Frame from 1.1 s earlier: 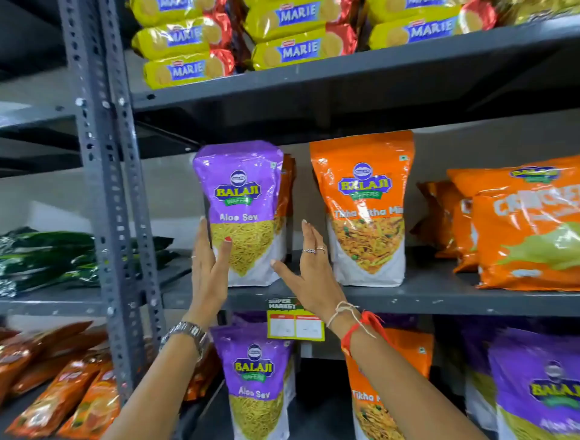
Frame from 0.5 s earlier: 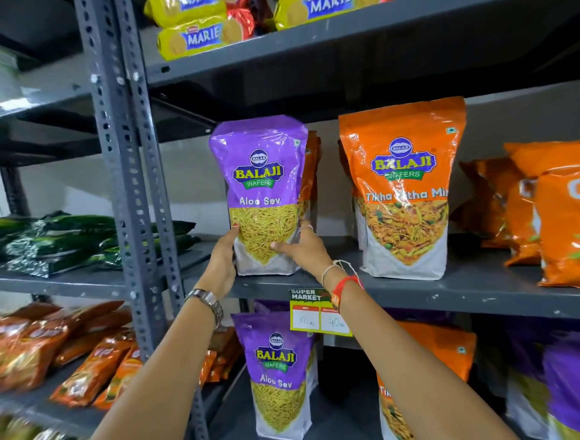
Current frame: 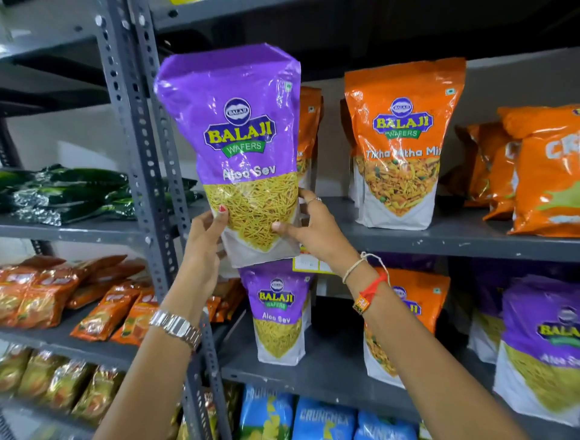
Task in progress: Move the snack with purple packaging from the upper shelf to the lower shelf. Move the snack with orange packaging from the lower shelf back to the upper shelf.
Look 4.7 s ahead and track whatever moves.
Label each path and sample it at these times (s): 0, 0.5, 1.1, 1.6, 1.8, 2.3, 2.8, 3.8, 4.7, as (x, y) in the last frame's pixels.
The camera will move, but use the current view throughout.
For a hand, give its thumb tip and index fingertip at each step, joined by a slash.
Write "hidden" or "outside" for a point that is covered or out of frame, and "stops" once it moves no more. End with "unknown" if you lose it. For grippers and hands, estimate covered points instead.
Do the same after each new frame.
purple Balaji Aloo Sev snack bag: (242, 159) (277, 325) (312, 322) (318, 318) stops
orange Balaji Tikha Mitha Mix snack bag: (406, 319) (406, 319) (406, 319) (406, 319) (406, 319) (396, 317) (407, 329) (290, 135) (272, 150)
left hand: (225, 209)/(225, 211) (270, 396)/(258, 371) (314, 371)/(297, 356) (321, 360)/(296, 344) (372, 362)/(364, 345) (388, 350)/(366, 331) (387, 369)/(373, 341) (269, 174)/(268, 162) (254, 183)/(252, 179)
right hand: (271, 225)/(285, 192) (318, 392)/(317, 348) (340, 364)/(341, 332) (360, 358)/(368, 336) (390, 358)/(422, 345) (394, 353)/(416, 345) (399, 387)/(427, 368) (286, 180)/(315, 172) (274, 186)/(295, 177)

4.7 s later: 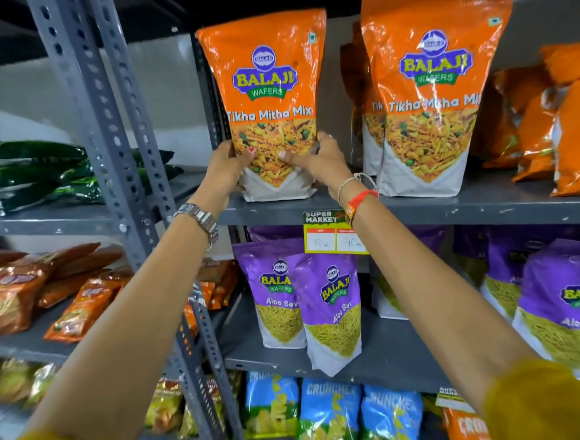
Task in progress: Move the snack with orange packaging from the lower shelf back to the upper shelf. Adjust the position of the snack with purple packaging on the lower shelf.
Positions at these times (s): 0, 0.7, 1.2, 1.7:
purple Balaji Aloo Sev snack bag: (332, 308) (332, 308) (337, 298) (404, 286)
orange Balaji Tikha Mitha Mix snack bag: (270, 109) (277, 178) hidden hidden
left hand: (252, 151)/(248, 147) (300, 311)/(298, 309) (321, 323)/(307, 321) (379, 301)/(383, 304)
right hand: (278, 153)/(300, 141) (368, 303)/(374, 298) (352, 304)/(357, 303) (417, 300)/(418, 307)

